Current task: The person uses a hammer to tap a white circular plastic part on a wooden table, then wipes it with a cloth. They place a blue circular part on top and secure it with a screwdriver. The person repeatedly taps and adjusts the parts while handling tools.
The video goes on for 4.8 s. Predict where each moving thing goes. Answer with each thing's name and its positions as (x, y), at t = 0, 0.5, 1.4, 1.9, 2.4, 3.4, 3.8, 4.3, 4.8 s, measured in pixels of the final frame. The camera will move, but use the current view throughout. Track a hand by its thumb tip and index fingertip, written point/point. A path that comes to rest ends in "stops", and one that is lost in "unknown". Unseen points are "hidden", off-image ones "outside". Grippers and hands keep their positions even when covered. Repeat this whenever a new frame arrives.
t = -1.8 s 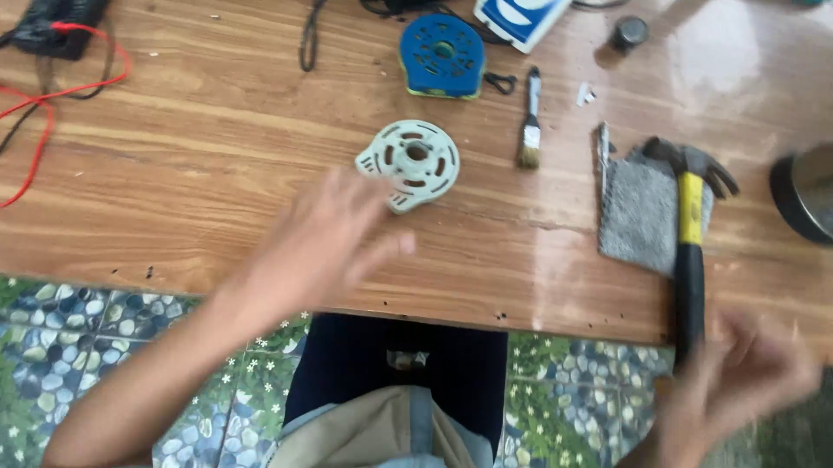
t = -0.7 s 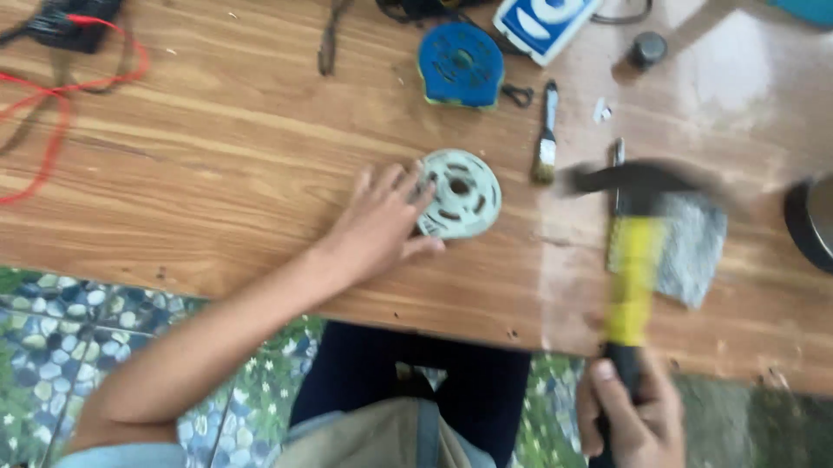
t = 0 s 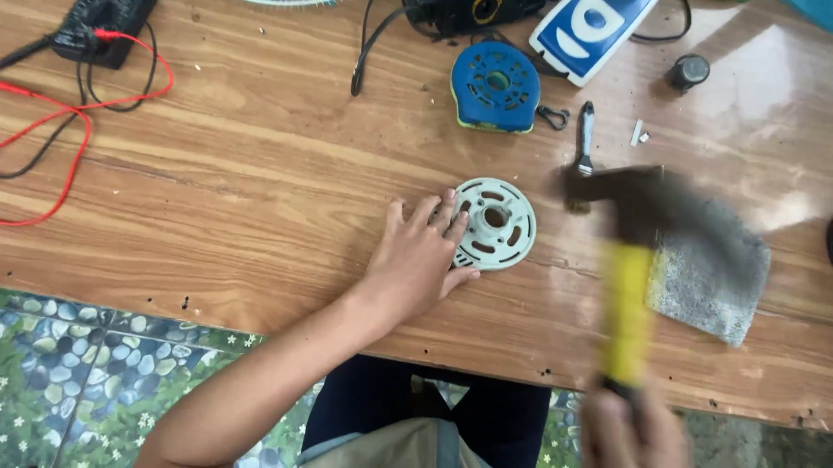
claw hammer with yellow and black handle: (625, 344) (566, 336) (582, 351) (561, 321) (586, 344) (749, 333) (746, 316) (746, 317) (736, 304)
left hand: (479, 274)/(466, 211) (481, 273)/(466, 211) (479, 273)/(466, 213) (480, 273)/(468, 213) (480, 273)/(467, 212) (482, 275)/(467, 212) (480, 276)/(469, 216) (481, 278)/(471, 211) (484, 282)/(475, 177)
right hand: (603, 390)/(590, 350) (566, 377)/(544, 338) (574, 385)/(553, 351) (562, 361)/(534, 341) (574, 384)/(555, 328) (728, 369)/(707, 351) (717, 339)/(712, 334) (730, 332)/(709, 335) (732, 336)/(702, 330)

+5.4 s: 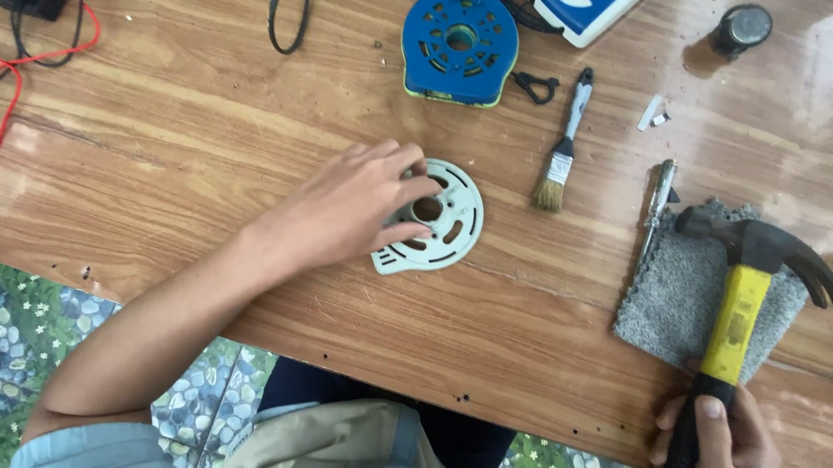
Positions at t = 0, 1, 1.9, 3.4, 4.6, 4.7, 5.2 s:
claw hammer with yellow and black handle: (726, 354) (571, 387) (497, 414) (434, 429) (450, 413) stops
white circular slotted plastic cover: (428, 216) (449, 193) (418, 260) (354, 297) (363, 303) (361, 302) (366, 293)
left hand: (426, 238)/(435, 188) (404, 203)/(431, 155) (396, 254)/(407, 250) (301, 286)/(366, 269) (337, 255)/(362, 293) (335, 250)/(366, 298) (340, 234)/(396, 295)
right hand: (710, 397)/(688, 378) (526, 429)/(521, 418) (450, 452)/(493, 404) (383, 445)/(392, 440) (398, 418)/(412, 420) stops

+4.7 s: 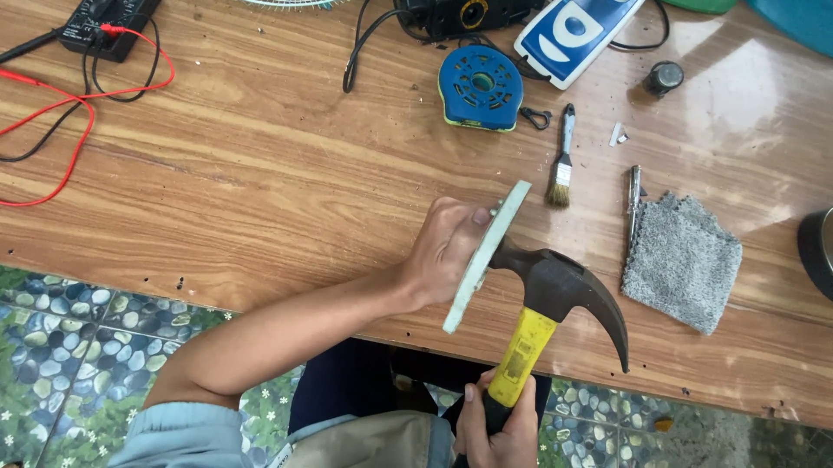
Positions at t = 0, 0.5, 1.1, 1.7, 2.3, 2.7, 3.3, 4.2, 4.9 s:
claw hammer with yellow and black handle: (514, 373) (518, 372) (522, 374) (523, 379) (522, 367) (530, 384) (646, 345) (620, 355) (594, 356)
white circular slotted plastic cover: (488, 256) (485, 252) (488, 253) (489, 259) (493, 250) (560, 274) (582, 223) (541, 252) (525, 264)
left hand: (484, 212)/(476, 261) (478, 204)/(497, 258) (473, 209)/(467, 255) (474, 216)/(473, 255) (483, 214)/(471, 250) (463, 224)/(469, 256) (439, 146)/(454, 166) (472, 164)/(459, 178) (475, 166)/(458, 185)
right hand: (472, 386)/(484, 384) (474, 385)/(486, 385) (477, 385)/(489, 385) (477, 389)/(494, 389) (475, 379)/(483, 383) (491, 392)/(500, 393) (615, 379)/(617, 366) (609, 399)/(622, 364) (589, 398)/(598, 368)

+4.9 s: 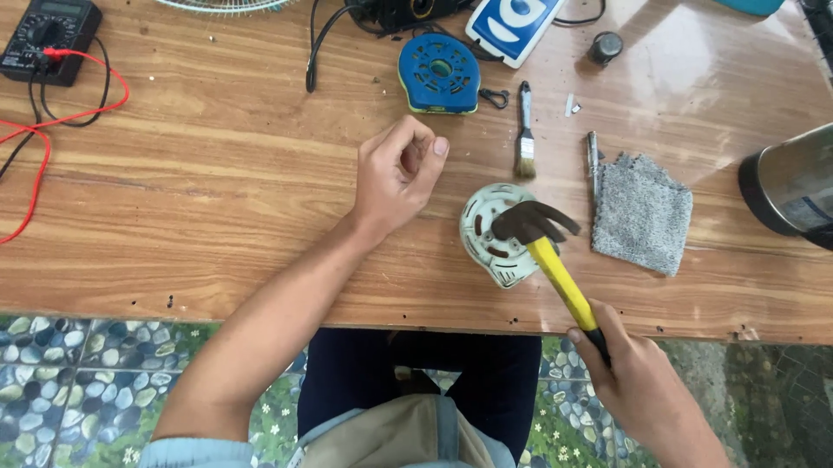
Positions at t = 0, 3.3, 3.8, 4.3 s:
claw hammer with yellow and black handle: (575, 307) (549, 303) (560, 302) (678, 104)
white circular slotted plastic cover: (502, 233) (477, 230) (486, 229) outside
left hand: (445, 141)/(432, 162) (377, 76)/(377, 70) unknown
right hand: (576, 345)/(581, 317) (547, 337)/(559, 336) (553, 332)/(556, 328) (632, 122)/(620, 141)

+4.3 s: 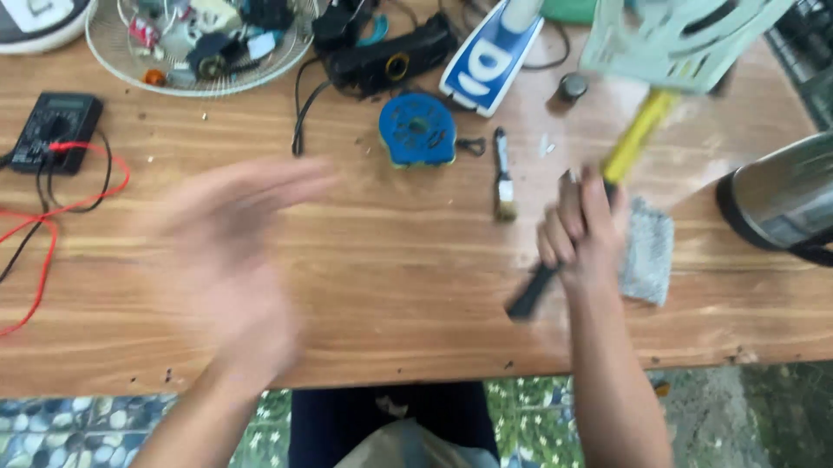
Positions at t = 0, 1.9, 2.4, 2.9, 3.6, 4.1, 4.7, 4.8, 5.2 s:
claw hammer with yellow and black handle: (625, 156) hidden hidden (636, 141) (550, 67) (547, 65) (536, 78) (541, 71) (601, 5)
white circular slotted plastic cover: (677, 32) hidden hidden hidden (500, 21) (491, 22) (484, 48) (486, 38) (438, 15)

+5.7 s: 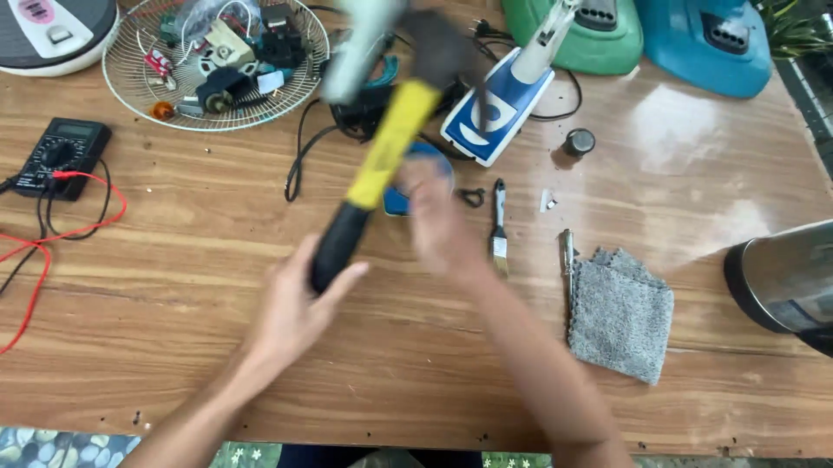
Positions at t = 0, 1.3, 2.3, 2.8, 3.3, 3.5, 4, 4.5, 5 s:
claw hammer with yellow and black handle: (379, 169) (304, 260) (293, 277) (325, 259) (476, 373) (482, 421) outside (468, 434) (437, 417)
white circular slotted plastic cover: (362, 45) (279, 143) (269, 167) (316, 147) (499, 258) (464, 278) (743, 397) (445, 305) (419, 327)
blue and white appliance base with neck and cord: (500, 104) (687, 106) (671, 115) (684, 128) stops
left hand: (359, 270)/(338, 250) (301, 341)/(288, 338) (292, 350)/(275, 330) (310, 339)/(292, 333) (412, 450)/(420, 381) outside/(445, 410) outside outside outside
right hand: (407, 163)/(389, 169) (722, 121)/(687, 110) (643, 143)/(671, 125) (582, 201)/(598, 160) (431, 402)/(410, 443) (446, 461)/outside outside outside (429, 444)/(410, 450)

